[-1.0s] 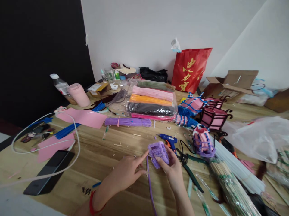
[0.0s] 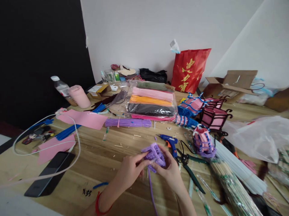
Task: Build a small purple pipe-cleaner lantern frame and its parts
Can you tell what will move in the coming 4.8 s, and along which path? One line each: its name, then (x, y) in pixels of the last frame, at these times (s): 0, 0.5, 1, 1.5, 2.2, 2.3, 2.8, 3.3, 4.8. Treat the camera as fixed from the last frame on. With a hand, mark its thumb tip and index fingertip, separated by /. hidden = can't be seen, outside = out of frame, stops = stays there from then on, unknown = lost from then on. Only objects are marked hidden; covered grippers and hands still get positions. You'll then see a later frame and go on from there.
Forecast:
purple pipe-cleaner lantern frame: (154, 156) (160, 156) (154, 156) (156, 154) (160, 160) (159, 160) (160, 162) (158, 165) (158, 152)
left hand: (150, 161)/(151, 155) (140, 166)/(141, 150) (151, 162)/(153, 159) (151, 163)/(151, 154) (155, 176)/(155, 174) (156, 181)/(156, 173) (155, 173)/(155, 163) (155, 174)/(154, 164) (157, 150)/(156, 156)
right hand: (152, 163)/(158, 146) (162, 160)/(164, 145) (152, 166)/(157, 146) (155, 165)/(163, 143) (166, 174)/(169, 155) (166, 174)/(169, 156) (165, 177)/(172, 159) (165, 178)/(172, 160) (157, 157)/(164, 142)

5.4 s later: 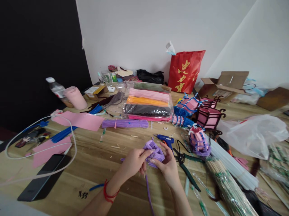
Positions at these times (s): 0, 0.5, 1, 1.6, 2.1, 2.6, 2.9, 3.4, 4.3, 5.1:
purple pipe-cleaner lantern frame: (154, 153) (155, 154) (153, 154) (152, 154) (151, 157) (146, 155) (134, 158) (118, 149) (127, 141) (130, 142)
short purple wrapped stick: (123, 160) (123, 160) (123, 160) (123, 160) (123, 160) (123, 161) (124, 161) (124, 162) (138, 157) (138, 157)
left hand: (152, 152)/(150, 162) (147, 150)/(146, 171) (146, 152)/(147, 151) (145, 154)/(150, 154) (146, 155)/(149, 155) (138, 152)/(137, 144) (133, 153)/(134, 147) (116, 146)/(116, 142) (129, 142)/(129, 137) (133, 149)/(128, 136)
right hand: (153, 160)/(161, 144) (156, 156)/(161, 144) (154, 160)/(159, 144) (150, 167)/(159, 144) (149, 166)/(155, 147) (153, 156)/(148, 150) (145, 156)/(141, 150) (129, 171)/(123, 167) (153, 164)/(155, 166) (155, 165)/(156, 156)

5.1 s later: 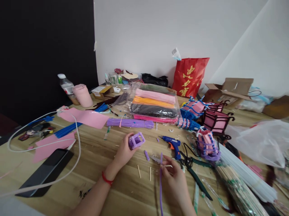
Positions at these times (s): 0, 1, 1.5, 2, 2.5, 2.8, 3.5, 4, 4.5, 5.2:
purple pipe-cleaner lantern frame: (136, 140) (131, 138) stops
long purple pipe cleaner: (161, 185) (170, 186) (160, 168) (152, 169) (153, 170) (152, 170) (162, 206) (149, 174) (167, 206) (156, 208)
short wooden stick: (139, 171) (136, 167) (142, 163) (148, 157) (149, 155) (149, 156) (152, 168) (153, 169) (154, 171) (153, 165)
left hand: (138, 148)/(134, 134) (140, 182)/(141, 174) (148, 160)/(147, 162) (150, 158)/(153, 161) (150, 155)/(151, 160) (149, 156)/(147, 163) (152, 163)/(150, 171) (146, 158)/(145, 165) (151, 168)/(151, 175) (150, 165)/(151, 172)
right hand: (162, 166)/(162, 157) (165, 162)/(165, 157) (158, 163)/(156, 162) (152, 169)/(150, 172) (152, 168)/(150, 173) (150, 169)/(150, 174) (155, 163)/(155, 173) (148, 173)/(145, 179) (159, 162)/(159, 171) (159, 165)/(159, 177)

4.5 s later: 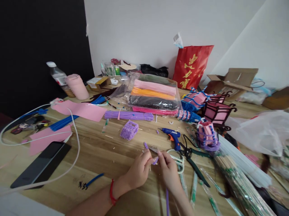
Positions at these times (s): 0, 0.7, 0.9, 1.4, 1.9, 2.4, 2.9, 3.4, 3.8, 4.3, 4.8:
long purple pipe cleaner: (167, 195) (156, 197) (161, 195) (164, 199) (164, 200) (163, 200) (158, 200) (158, 199) (157, 198) (156, 197) (159, 196)
short wooden stick: (154, 162) (152, 156) (152, 155) (151, 151) (151, 153) (154, 155) (152, 153) (154, 155) stops
left hand: (151, 159)/(150, 166) (150, 157)/(150, 163) (151, 160)/(150, 168) (151, 152)/(150, 159) (151, 153)/(152, 161) (151, 156)/(152, 163) (151, 155)/(152, 162) (152, 156)/(151, 163) (151, 156)/(153, 162) (152, 156)/(151, 164) (152, 160)/(153, 166)
right hand: (159, 153)/(158, 162) (159, 157)/(159, 167) (157, 154)/(158, 165) (155, 158)/(153, 161) (152, 162)/(149, 159) (154, 162)/(151, 166) (154, 161)/(152, 168) (155, 160)/(151, 163) (156, 160)/(153, 165) (156, 157)/(154, 166) (155, 155)/(153, 165)

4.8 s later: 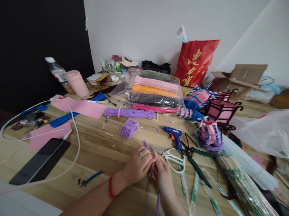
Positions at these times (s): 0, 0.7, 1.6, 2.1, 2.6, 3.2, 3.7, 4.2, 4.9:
long purple pipe cleaner: (158, 197) (162, 194) (167, 186) (167, 189) (162, 188) (160, 192) (159, 204) (180, 203) (166, 207)
short wooden stick: (154, 154) (153, 155) (155, 153) (157, 158) (161, 156) (160, 158) (149, 147) (150, 147) (150, 148)
left hand: (152, 160)/(152, 165) (152, 152)/(147, 161) (153, 150)/(150, 158) (155, 156)/(153, 165) (157, 158)/(154, 165) (158, 161)/(155, 166) (146, 149)/(147, 158) (155, 160)/(153, 169) (149, 149)/(147, 157)
right hand: (155, 154)/(153, 164) (159, 152)/(159, 164) (166, 148)/(161, 162) (164, 149)/(165, 163) (157, 151)/(157, 160) (156, 152)/(155, 161) (149, 161)/(146, 165) (162, 156)/(165, 166) (153, 161)/(155, 172)

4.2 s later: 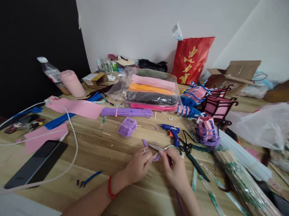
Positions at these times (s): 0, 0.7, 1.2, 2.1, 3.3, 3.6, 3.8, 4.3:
long purple pipe cleaner: (178, 198) (165, 202) (168, 197) (164, 199) (156, 156) (154, 155) (149, 149) (154, 157)
short wooden stick: (148, 145) (149, 146) (151, 152) (149, 149) (153, 156) (153, 155) (147, 146) (154, 157)
left hand: (153, 157)/(152, 166) (147, 147)/(146, 155) (149, 150)/(147, 161) (146, 146)/(145, 156) (150, 155)/(148, 162) (149, 152)/(147, 161) (146, 145)/(143, 154) (150, 154)/(145, 163)
right hand: (160, 153)/(163, 163) (151, 158)/(153, 169) (154, 152)/(154, 162) (153, 154)/(151, 162) (162, 153)/(160, 159) (159, 153)/(157, 160) (153, 157)/(151, 165) (159, 154)/(159, 162)

